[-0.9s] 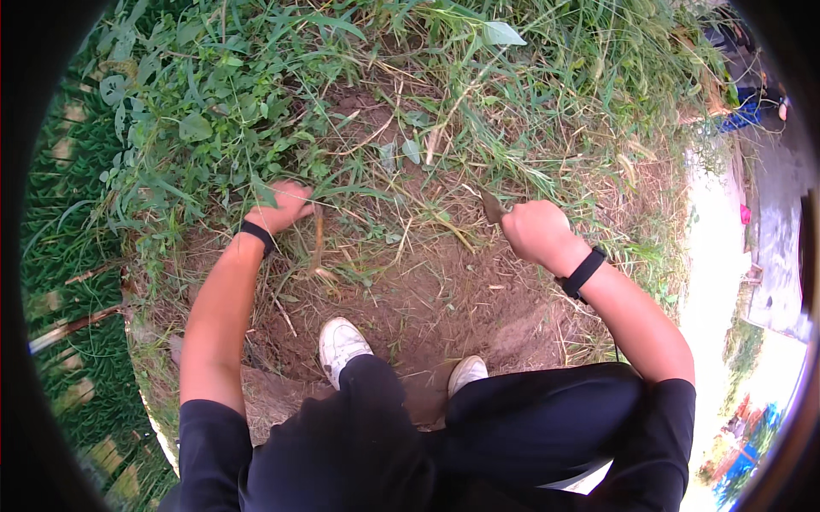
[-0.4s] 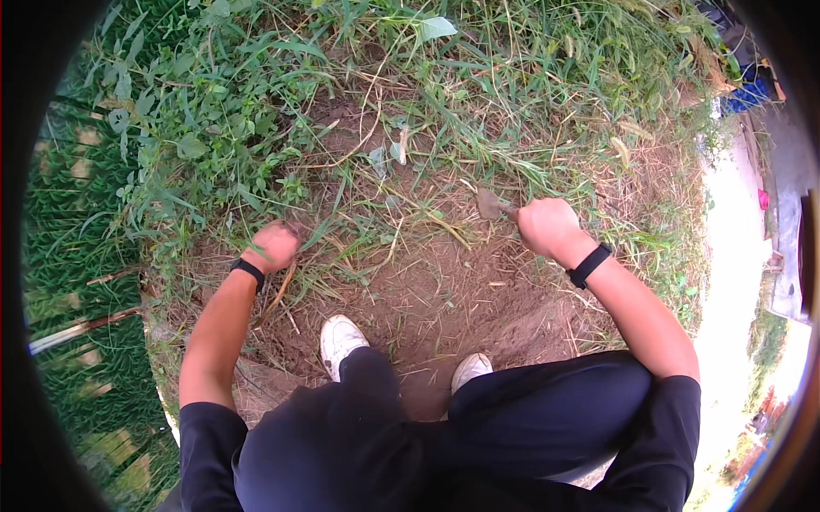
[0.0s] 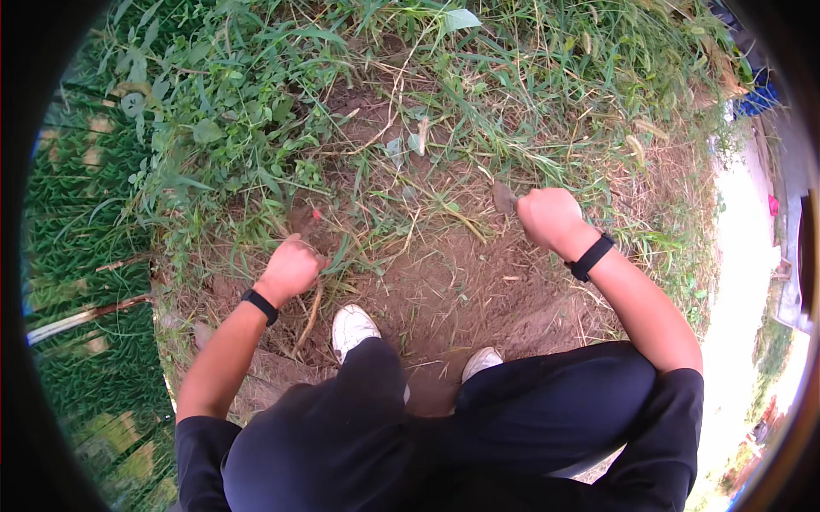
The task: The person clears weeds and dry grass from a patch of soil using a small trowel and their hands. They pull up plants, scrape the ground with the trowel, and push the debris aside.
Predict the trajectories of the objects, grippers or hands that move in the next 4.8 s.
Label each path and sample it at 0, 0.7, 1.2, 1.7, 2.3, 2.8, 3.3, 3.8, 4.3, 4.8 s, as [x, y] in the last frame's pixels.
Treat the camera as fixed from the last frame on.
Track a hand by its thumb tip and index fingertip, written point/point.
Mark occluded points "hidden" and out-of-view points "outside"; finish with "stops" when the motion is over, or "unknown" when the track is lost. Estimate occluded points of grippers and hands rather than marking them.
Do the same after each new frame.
small metal trowel: [507, 200] [518, 198] [530, 194] [536, 197] [536, 207] [594, 240] [594, 260] [587, 245] [567, 272] [555, 287]
bunch of green weeds and dry stalks: [319, 275] [417, 251] [411, 223] [387, 231] [422, 267] [473, 292] [454, 193] [452, 221] [446, 232] [450, 284]
left hand: [319, 267]/[312, 269] [411, 234]/[402, 238] [395, 218]/[390, 198] [357, 226]/[356, 221] [393, 263]/[390, 260] [455, 289]/[452, 282] [434, 197]/[430, 154] [425, 228]/[427, 207] [426, 242]/[419, 218] [434, 284]/[435, 240]
right hand: [536, 222]/[534, 220] [517, 223]/[519, 225] [543, 226]/[544, 228] [541, 223]/[541, 224] [535, 225]/[532, 218] [596, 250]/[596, 246] [598, 285]/[592, 278] [580, 274]/[580, 273] [549, 296]/[551, 284] [470, 271]/[451, 238]

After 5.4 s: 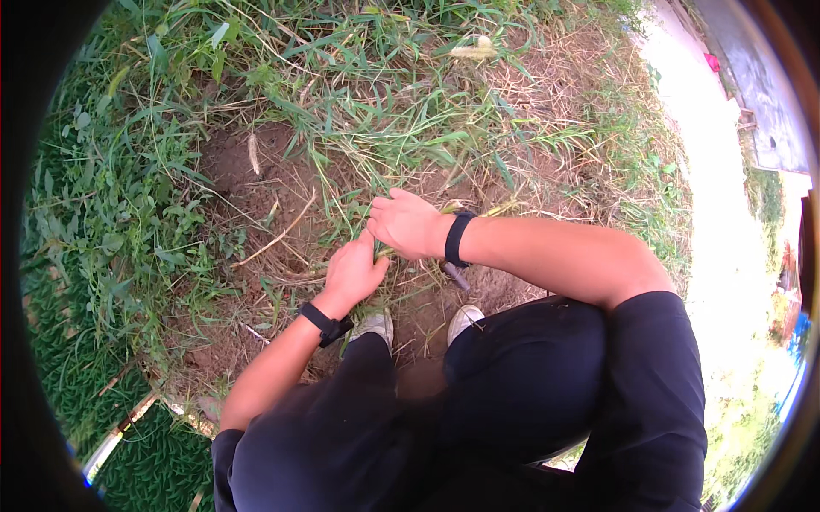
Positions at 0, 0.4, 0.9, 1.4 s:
bunch of green weeds and dry stalks: [384, 251] [409, 222] [614, 261] [575, 384]
left hand: [382, 261]/[368, 240] [395, 274]/[387, 230] [352, 260]/[344, 222] [347, 252]/[345, 203]
right hand: [399, 247]/[385, 231] [429, 226]/[428, 220] [629, 276]/[636, 274] [568, 391]/[576, 397]

